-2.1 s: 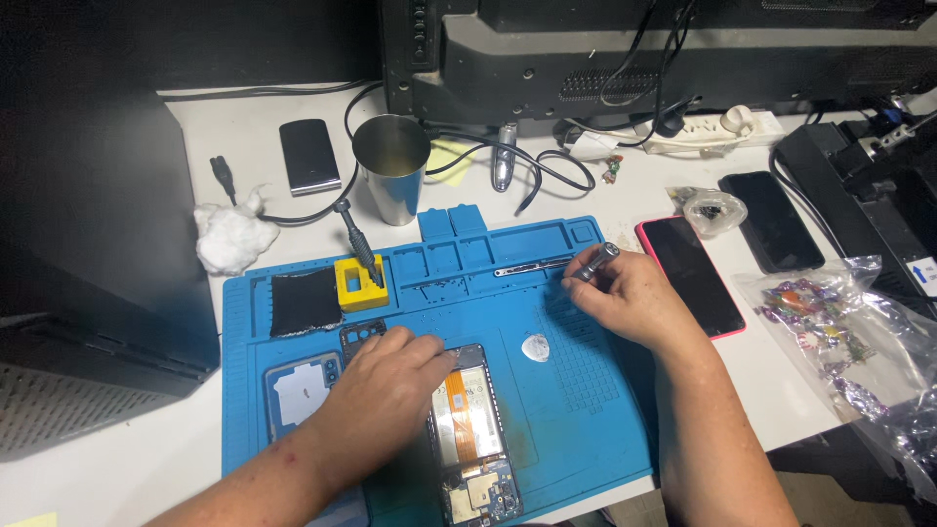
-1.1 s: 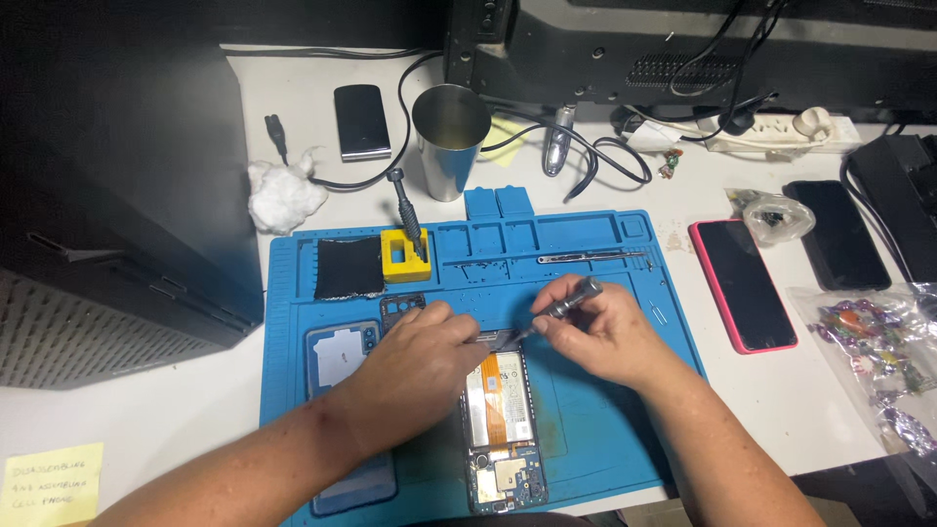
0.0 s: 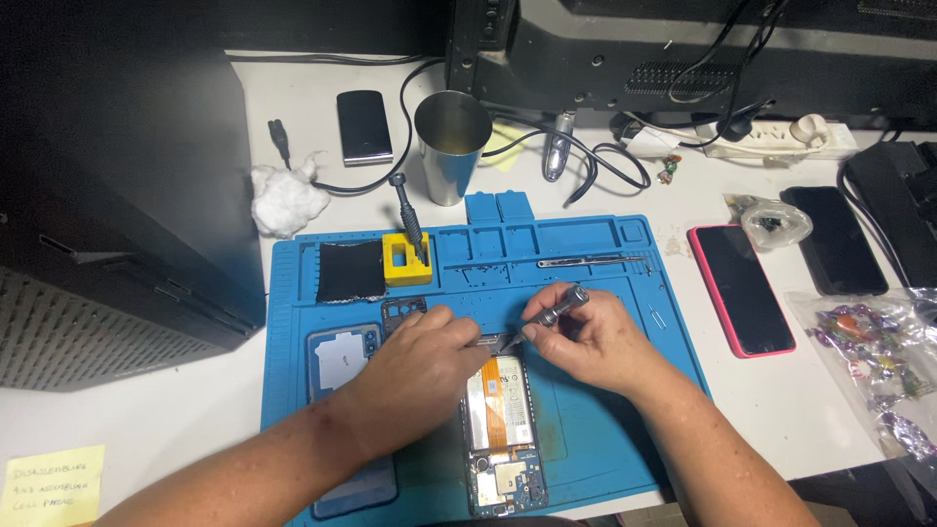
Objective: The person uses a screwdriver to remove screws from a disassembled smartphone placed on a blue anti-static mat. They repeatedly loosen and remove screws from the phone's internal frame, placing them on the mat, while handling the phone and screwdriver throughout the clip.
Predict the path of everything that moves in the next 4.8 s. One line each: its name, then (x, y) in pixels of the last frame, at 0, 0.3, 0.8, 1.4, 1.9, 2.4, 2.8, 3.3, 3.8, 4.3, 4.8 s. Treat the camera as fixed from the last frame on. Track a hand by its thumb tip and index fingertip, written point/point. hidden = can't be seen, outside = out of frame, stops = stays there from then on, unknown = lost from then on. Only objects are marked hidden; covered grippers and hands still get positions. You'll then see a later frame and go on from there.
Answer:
silver-gray precision screwdriver: (548, 316) (548, 316) (549, 317) (547, 321) (546, 322) (540, 329) (518, 326) (527, 318) (523, 320) stops
left hand: (486, 382)/(486, 359) (490, 382)/(483, 366) (490, 384)/(487, 363) (480, 370)/(480, 365) (491, 390)/(488, 364) (486, 375)/(485, 364) (535, 349)/(521, 330) (520, 334)/(536, 322) (522, 334)/(536, 333) (517, 333)/(535, 333) (511, 334)/(535, 322)
right hand: (529, 331)/(527, 322) (529, 332)/(526, 321) (526, 336)/(524, 325) (524, 340)/(523, 328) (523, 340)/(524, 328) (517, 346)/(517, 331) (499, 350)/(526, 343) (509, 350)/(512, 277) (503, 355)/(503, 279) (504, 356)/(505, 284) (504, 361)/(504, 337)

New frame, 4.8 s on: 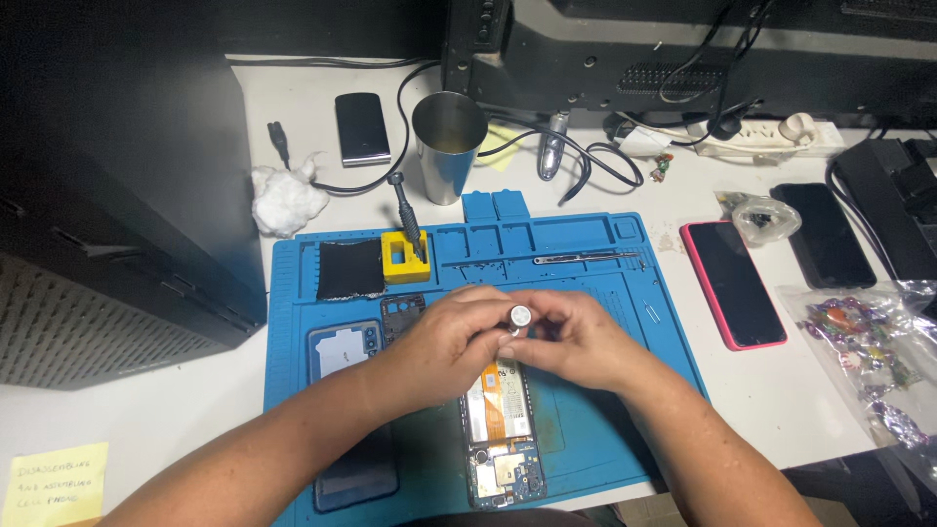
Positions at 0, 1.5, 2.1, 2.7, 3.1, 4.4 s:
silver-gray precision screwdriver: (517, 322) (566, 303) (540, 317) (520, 324) (509, 317) (614, 290)
left hand: (508, 330)/(532, 318) (490, 384)/(490, 363) (485, 385)/(492, 360) (516, 344)/(510, 326) (517, 333)/(511, 325) (493, 417)/(505, 351)
right hand: (502, 358)/(502, 335) (547, 322)/(544, 304) (520, 335)/(516, 321) (499, 343)/(515, 334) (503, 355)/(502, 326) (592, 304)/(591, 300)

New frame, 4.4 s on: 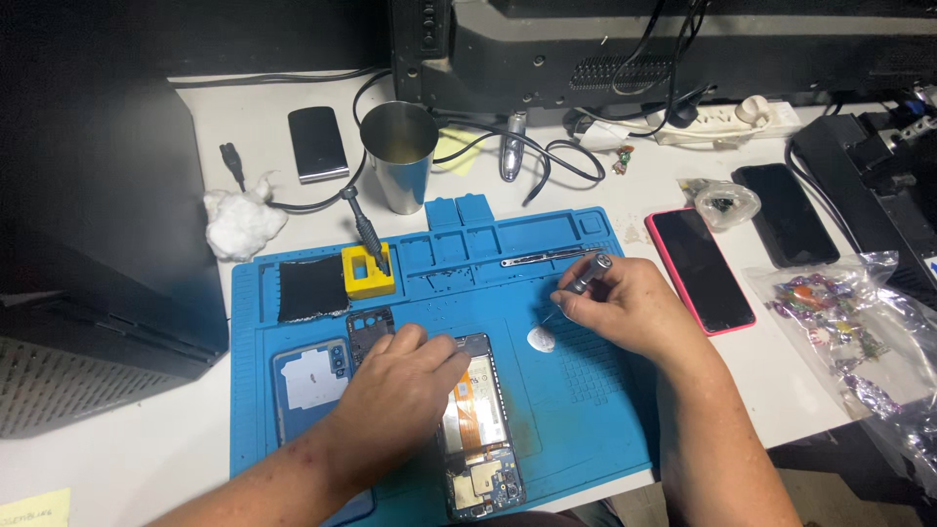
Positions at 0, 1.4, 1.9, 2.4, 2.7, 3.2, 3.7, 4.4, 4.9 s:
silver-gray precision screwdriver: (578, 285) (503, 312) (490, 317) (471, 327) (468, 330) (466, 331) (461, 337) (436, 335) (435, 328)
left hand: (468, 424)/(476, 356) (434, 369)/(426, 378) (422, 375)/(415, 390) (404, 361)/(402, 391) (406, 361)/(407, 391) (400, 362)/(404, 385) (403, 352)/(412, 361) (442, 349)/(441, 342) (448, 346)/(433, 340)
right hand: (557, 301)/(557, 297) (482, 329)/(483, 318) (468, 332)/(472, 321) (448, 343)/(452, 329) (445, 341)/(450, 327) (443, 344)/(448, 328) (434, 350)/(440, 334) (430, 381)/(415, 325) (423, 365)/(418, 288)

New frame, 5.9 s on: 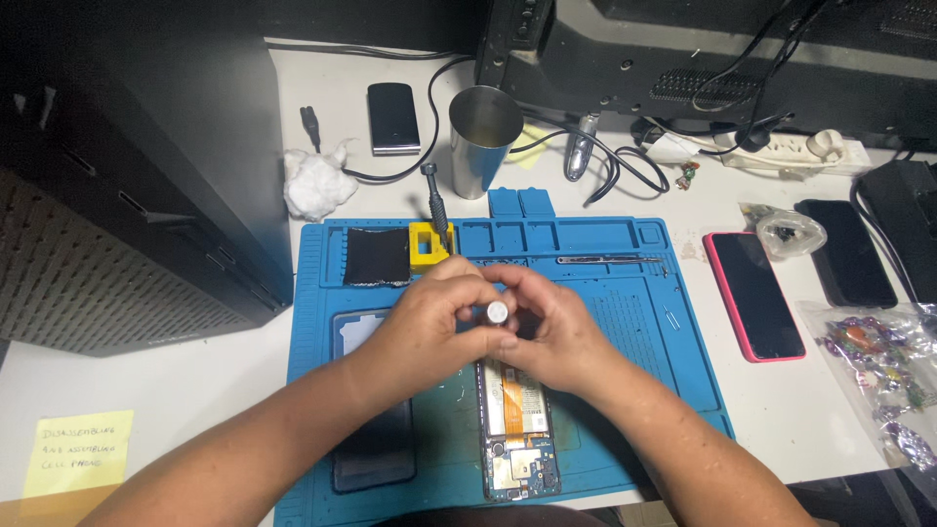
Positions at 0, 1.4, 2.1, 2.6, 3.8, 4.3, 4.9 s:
silver-gray precision screwdriver: (496, 316) (632, 279) (643, 288) (638, 287) (536, 309) (530, 315) (527, 321)
left hand: (509, 336)/(505, 314) (464, 369)/(492, 335) (467, 402)/(489, 346) (469, 406)/(488, 344) (466, 373)/(475, 348) stops
right hand: (477, 351)/(482, 276) (601, 289)/(608, 284) (615, 289)/(622, 296) (611, 292)/(617, 297) (513, 323)/(514, 306) (509, 331)/(510, 314) (509, 334)/(510, 319)

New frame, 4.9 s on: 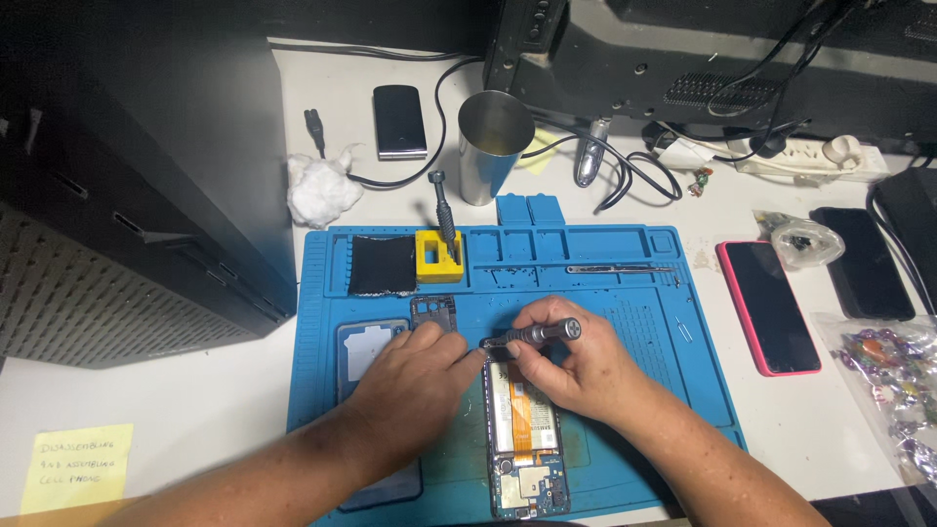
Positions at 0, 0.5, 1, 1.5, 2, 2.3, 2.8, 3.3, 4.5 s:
silver-gray precision screwdriver: (536, 334) (524, 321) (508, 298) (464, 307) (479, 317) (493, 309) (508, 301) (504, 310) (503, 300)
left hand: (469, 383)/(482, 357) (472, 347)/(488, 330) (513, 315)/(506, 309) (507, 313)/(510, 306) (535, 329)/(537, 288) (527, 336)/(496, 318) (516, 325)/(515, 304) (514, 338)/(512, 321) (508, 319)/(509, 305)
right hand: (517, 347)/(518, 331) (501, 348)/(504, 321) (495, 345)/(498, 311) (494, 336)/(480, 261) (489, 354)/(486, 257) (480, 353)/(481, 262) (485, 343)/(482, 265) (476, 341)/(477, 267) (467, 350)/(471, 280)

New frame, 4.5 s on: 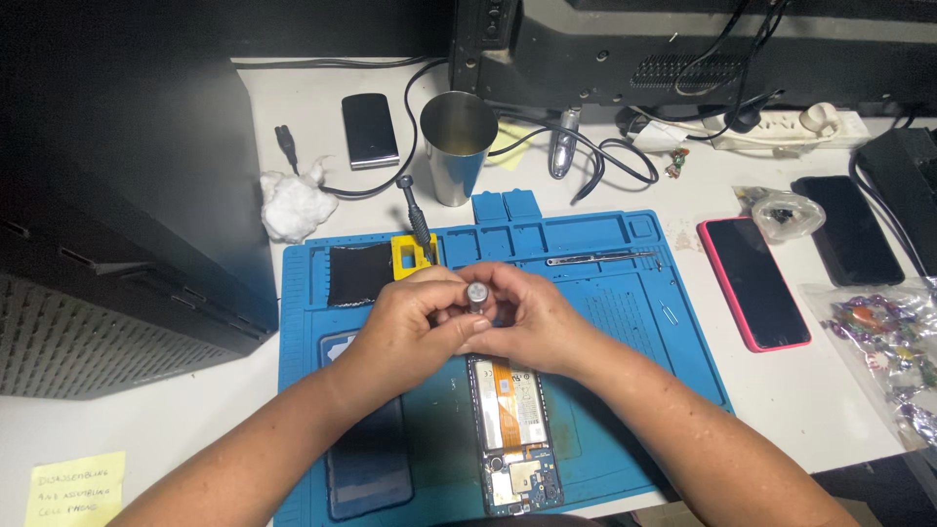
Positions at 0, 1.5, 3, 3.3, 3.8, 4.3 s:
silver-gray precision screwdriver: (477, 300) (648, 235) (641, 250) (640, 251) (593, 273) (538, 297)
left hand: (483, 319)/(483, 305) (484, 351)/(493, 339) (475, 360)/(479, 355) (480, 372)/(483, 354) (476, 359)/(467, 364) (473, 363)/(465, 368)
right hand: (446, 353)/(445, 282) (620, 254)/(622, 243) (619, 272)/(616, 254) (621, 272)/(616, 253) (575, 290)/(574, 272) (522, 316)/(518, 298)

